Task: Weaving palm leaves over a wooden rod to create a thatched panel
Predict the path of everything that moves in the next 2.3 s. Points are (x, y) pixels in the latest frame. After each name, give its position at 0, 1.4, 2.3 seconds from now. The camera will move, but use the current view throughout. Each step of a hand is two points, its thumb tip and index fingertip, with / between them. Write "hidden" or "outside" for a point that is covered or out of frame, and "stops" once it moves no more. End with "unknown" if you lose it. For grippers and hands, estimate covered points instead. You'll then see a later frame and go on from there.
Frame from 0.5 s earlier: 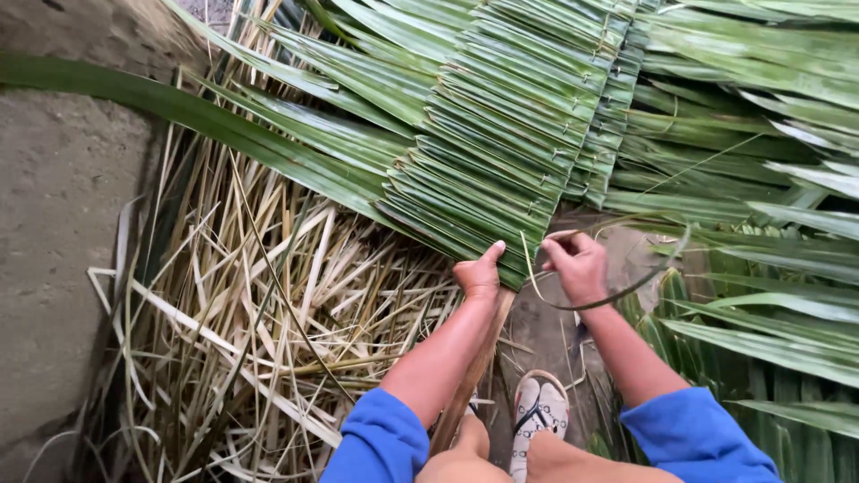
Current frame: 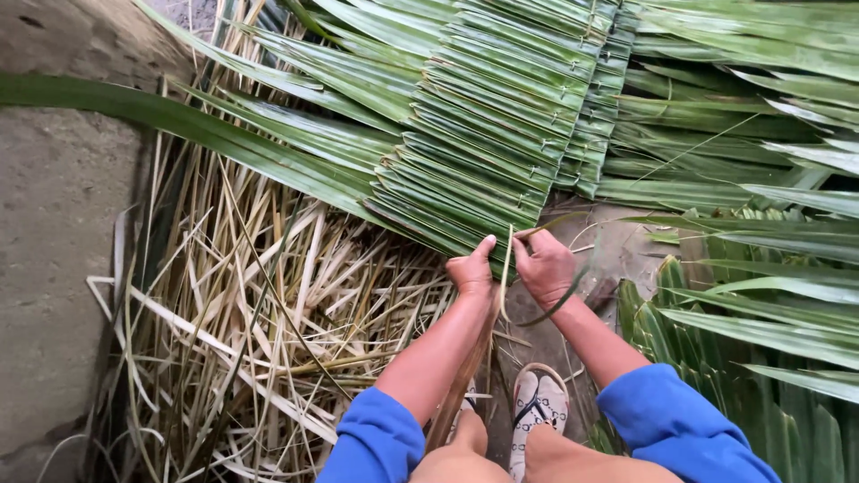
palm leaf thatch panel on wooden rod: (486, 137) (485, 103) (488, 117)
thin green stitching strip: (530, 322) (509, 7) (484, 112)
left hand: (491, 242)/(480, 254) (477, 185)/(457, 196) (476, 192)/(458, 199)
right hand: (515, 241)/(515, 240) (511, 225)/(510, 210) (504, 251)/(507, 251)

